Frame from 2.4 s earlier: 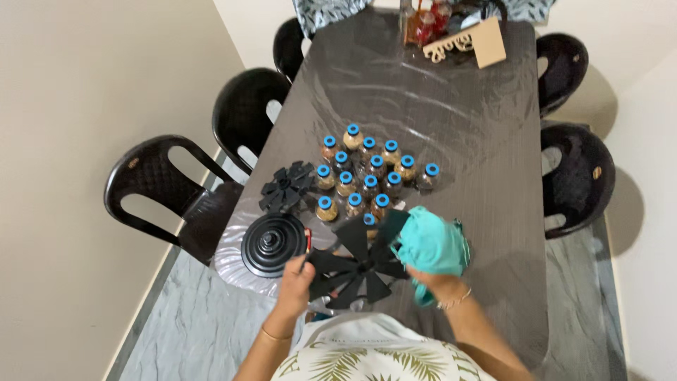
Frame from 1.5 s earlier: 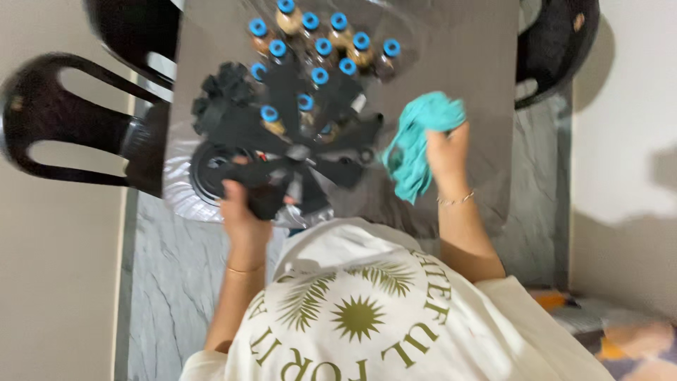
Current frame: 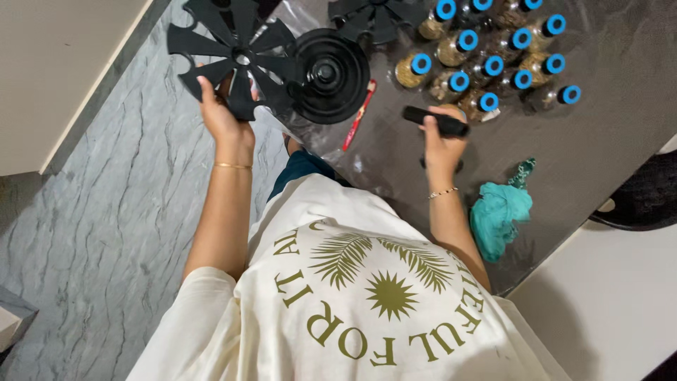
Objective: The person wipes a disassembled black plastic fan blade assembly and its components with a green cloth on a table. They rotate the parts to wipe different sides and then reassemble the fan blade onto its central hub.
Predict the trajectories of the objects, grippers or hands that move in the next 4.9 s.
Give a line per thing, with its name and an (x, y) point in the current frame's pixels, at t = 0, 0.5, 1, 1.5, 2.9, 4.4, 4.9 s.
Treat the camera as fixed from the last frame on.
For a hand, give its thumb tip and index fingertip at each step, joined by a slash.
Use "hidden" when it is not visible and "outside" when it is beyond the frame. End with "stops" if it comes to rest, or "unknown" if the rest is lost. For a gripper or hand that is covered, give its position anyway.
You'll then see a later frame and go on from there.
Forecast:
black plastic bladed disc: (241, 58) (261, 35) (279, 22) (283, 16) (291, 22) (346, 46) (299, 15)
black plastic tube: (435, 121) (372, 96) (391, 102) (385, 105) (403, 102) (462, 97) (470, 99)
left hand: (199, 76)/(204, 60) (230, 49)/(242, 38) (244, 30)/(256, 19) (246, 19)/(269, 19) (245, 18)/(281, 20) (298, 45)/(319, 40) (267, 14)/(290, 14)
right hand: (428, 116)/(435, 110) (359, 96)/(365, 86) (379, 104)/(384, 95) (376, 108)/(377, 97) (393, 105)/(405, 93) (456, 82)/(464, 85) (451, 90)/(469, 85)

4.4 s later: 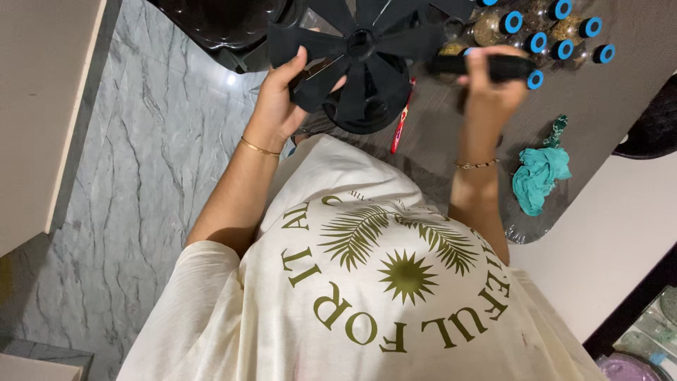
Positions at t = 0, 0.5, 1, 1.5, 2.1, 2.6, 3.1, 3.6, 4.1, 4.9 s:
black plastic bladed disc: (360, 44) (298, 20) (298, 9) (283, 16) (348, 12) (367, 16) (382, 29) stops
black plastic bladed disc: (450, 16) (450, 16) (450, 16) outside (481, 7) (457, 25) (384, 84) (387, 85) (384, 84) (370, 86)
black plastic tube: (484, 67) (497, 63) (452, 66) (449, 62) (485, 92) (479, 102) (436, 122) (445, 92) (407, 76) (367, 74)
left hand: (300, 52)/(318, 40) (255, 24)/(278, 17) (243, 32)/(269, 22) (245, 41)/(255, 33) (315, 5)/(339, 3) (338, 14)/(333, 13) (342, 78)/(340, 64) (352, 83)/(347, 65) (322, 73)/(336, 68) (357, 100)/(365, 84)
right hand: (476, 52)/(483, 53) (465, 59)/(484, 49) (445, 35)/(444, 41) (444, 44)/(444, 51) (474, 80)/(473, 89) (462, 97)/(462, 102) (415, 119)/(416, 120) (414, 107)/(430, 91) (385, 100)/(393, 84) (372, 96)/(381, 87)

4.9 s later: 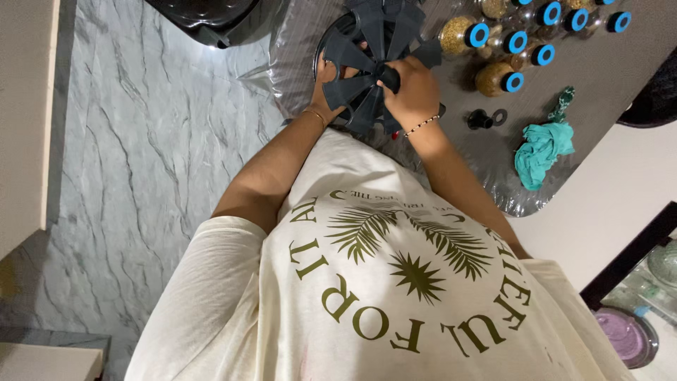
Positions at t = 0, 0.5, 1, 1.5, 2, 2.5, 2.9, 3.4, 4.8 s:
black plastic bladed disc: (386, 11) (386, 11) (386, 11) (386, 11) (386, 11) (386, 11) (386, 11) (386, 11) outside
black plastic bladed disc: (379, 71) (389, 73) (384, 70) (383, 75) (373, 75) (347, 65) (332, 35) stops
black plastic tube: (389, 77) (479, 84) (452, 83) (443, 98) (403, 98) (403, 98) (345, 27) (350, 7) (350, 39)
left hand: (362, 82)/(371, 65) (353, 78)/(354, 52) (343, 64)/(345, 42) (382, 90)/(383, 62) (374, 93)/(380, 46) (343, 80)/(345, 26) (357, 14)/(335, 23) (357, 7)/(337, 20) (360, 60)/(354, 24)
right hand: (379, 79)/(389, 69) (423, 54)/(429, 60) (407, 61)/(406, 61) (387, 65)/(389, 64) (383, 101)/(392, 72) (361, 83)/(364, 67) (382, 82)/(377, 78) (383, 23)/(378, 21) outside

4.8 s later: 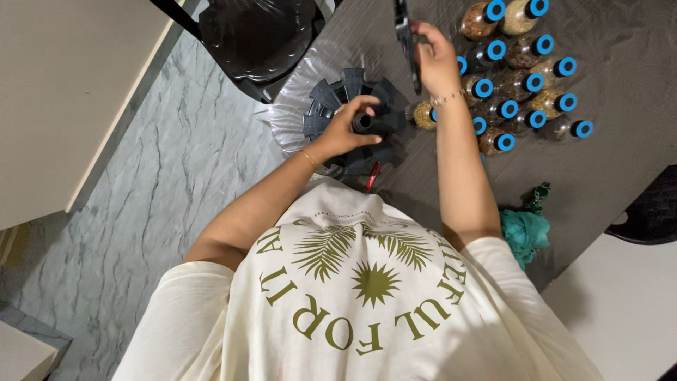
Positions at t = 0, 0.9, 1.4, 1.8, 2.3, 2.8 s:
black plastic bladed disc: (406, 40) (354, 242) (379, 216) (425, 212) (429, 231) (393, 270)
small black knob cap: (425, 252) (425, 252) (425, 252) (425, 252) (452, 216) (469, 233)
left hand: (373, 137)/(373, 109) (326, 104)/(319, 76) (329, 100)/(318, 70) (359, 120)/(364, 105) (363, 133)/(366, 111) (359, 133)/(364, 106)
right hand: (413, 44)/(408, 30) (371, 154)/(361, 140) (367, 155)/(359, 140) (438, 149)/(437, 142) (435, 206)/(442, 199) (440, 169)/(465, 162)

